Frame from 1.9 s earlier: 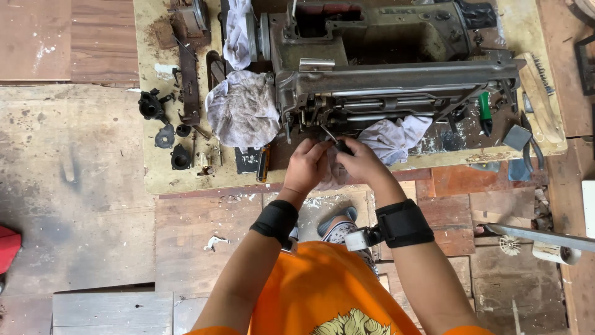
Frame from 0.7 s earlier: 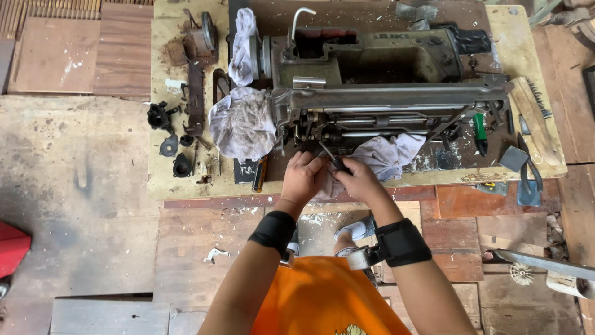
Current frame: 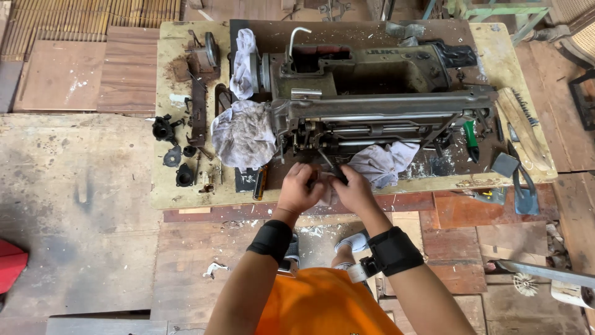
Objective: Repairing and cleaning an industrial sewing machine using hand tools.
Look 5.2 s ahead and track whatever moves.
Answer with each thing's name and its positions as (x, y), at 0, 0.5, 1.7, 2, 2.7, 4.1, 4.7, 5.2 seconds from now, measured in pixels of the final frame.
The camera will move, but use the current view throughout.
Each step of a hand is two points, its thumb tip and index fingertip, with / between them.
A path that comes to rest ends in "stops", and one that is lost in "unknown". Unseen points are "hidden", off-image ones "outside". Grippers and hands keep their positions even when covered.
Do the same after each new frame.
black-handled screwdriver: (336, 169) (415, 157) (355, 178) (354, 178) (364, 168) (334, 177) (334, 177) (330, 171)
left hand: (319, 182)/(317, 170) (329, 175)/(316, 159) (322, 177)/(313, 158) (322, 177)/(314, 161) (329, 181)/(313, 167) stops
right hand: (332, 178)/(333, 168) (404, 158)/(406, 154) (347, 185)/(353, 174) (348, 187)/(353, 180) (356, 173)/(358, 168) (331, 184)/(334, 184) (328, 183)/(330, 181) (325, 176)/(329, 170)

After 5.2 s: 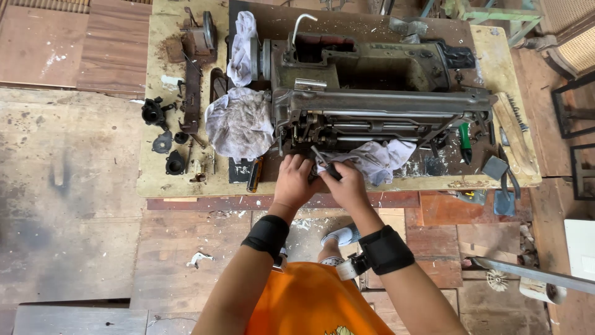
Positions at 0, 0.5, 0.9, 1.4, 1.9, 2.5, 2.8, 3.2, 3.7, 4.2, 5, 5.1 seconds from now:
black-handled screwdriver: (328, 166) (331, 159) (333, 165) (333, 162) (335, 160) (333, 163) (347, 164) (344, 177) (339, 176) (335, 169) (340, 175) (340, 175)
right hand: (323, 171)/(327, 165) (326, 162)/(331, 160) (325, 171)/(325, 166) (327, 166)/(331, 163) (327, 162)/(330, 157) (331, 175)/(334, 157) (346, 171)/(348, 159) (341, 182)/(341, 171) (338, 180)/(336, 171) (337, 171)/(335, 168) (341, 184)/(338, 177) (337, 181)/(337, 173)

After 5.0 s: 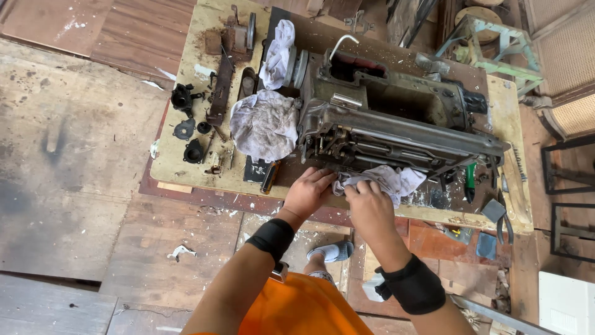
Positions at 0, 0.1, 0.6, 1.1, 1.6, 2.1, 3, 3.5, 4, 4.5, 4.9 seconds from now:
black-handled screwdriver: (351, 191) (351, 191) (352, 195) (356, 190) (351, 195) (366, 193) (354, 188) (368, 182) (366, 183) (346, 184) (343, 178)
right hand: (351, 200)/(350, 192) (349, 196)/(349, 189) (343, 195)/(353, 191) (350, 191)/(352, 184) (352, 185)/(347, 196) (361, 191)/(358, 196) (351, 188)/(354, 181) (359, 182)/(366, 181) (356, 181)/(361, 180) (338, 185)/(343, 178) (334, 181)/(335, 183)

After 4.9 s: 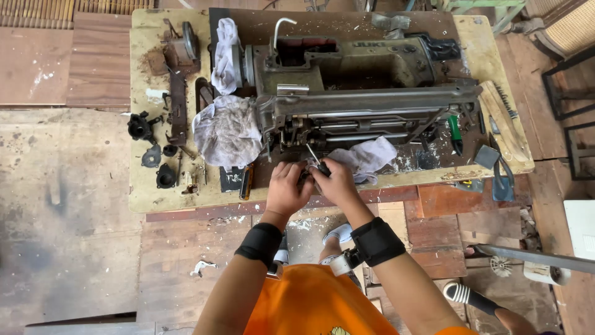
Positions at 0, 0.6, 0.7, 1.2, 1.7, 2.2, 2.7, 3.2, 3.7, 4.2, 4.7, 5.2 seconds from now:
black-handled screwdriver: (320, 164) (411, 157) (431, 151) (362, 163) (344, 166) (344, 162) (339, 165) (329, 169) (348, 161) (328, 161) (339, 157) (335, 171)
crumpled white cleaning rag: (363, 158) (390, 143) (408, 137) (371, 152) (366, 157) (370, 158) (367, 158) (364, 160) (365, 158) (367, 160) (362, 160) (361, 162)
left hand: (308, 175)/(305, 163) (311, 172)/(308, 164) (312, 170)/(309, 162) (310, 175)/(302, 149) (314, 172)/(300, 160) (313, 175)/(303, 164) (314, 178)/(306, 162) (314, 178)/(308, 161) (314, 178)/(307, 162) (314, 179)/(308, 164) (311, 180)/(317, 164) (312, 179)/(309, 164)
right hand: (311, 169)/(313, 171) (401, 143)/(408, 139) (419, 138)/(429, 134) (352, 156)/(357, 148) (334, 161)/(336, 156) (336, 161)/(340, 156) (331, 166)/(336, 160) (323, 170)/(327, 162) (335, 162)/(344, 150) (322, 162)/(326, 161) (326, 165)/(326, 168) (328, 178)/(328, 182)

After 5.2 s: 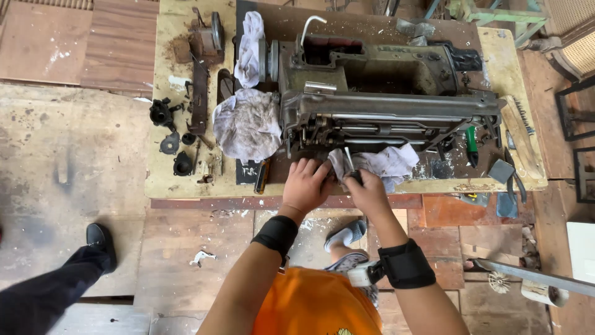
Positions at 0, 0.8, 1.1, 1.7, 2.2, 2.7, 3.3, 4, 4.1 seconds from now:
black-handled screwdriver: (354, 171) (346, 176) (350, 188) (348, 185) (350, 189) (344, 186) (337, 176) (344, 189) (345, 191)
right hand: (346, 179)/(345, 182) (342, 181)/(347, 174) (346, 191)/(349, 180) (347, 189)/(350, 182) (346, 189)/(349, 179) (344, 187)/(346, 178) (341, 193)/(342, 186) (344, 198)/(341, 190) (345, 198)/(344, 188)

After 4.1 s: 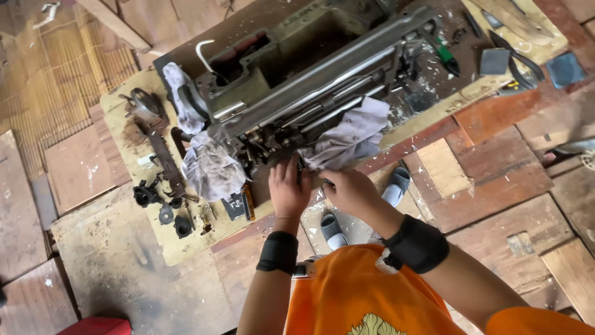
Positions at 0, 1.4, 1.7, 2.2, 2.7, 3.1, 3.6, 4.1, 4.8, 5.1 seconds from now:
black-handled screwdriver: (322, 177) (328, 165) (330, 160) (332, 164) (331, 166) (347, 162) (327, 163) (323, 167) (319, 166) (315, 166)
right hand: (324, 184)/(320, 174) (326, 169)/(323, 157) (326, 166)/(323, 155) (329, 167)/(330, 159) (334, 167)/(333, 164) (345, 164)/(346, 160) (324, 164)/(323, 157) (320, 172)/(319, 162) (317, 169)/(315, 161) (311, 169)/(309, 158)

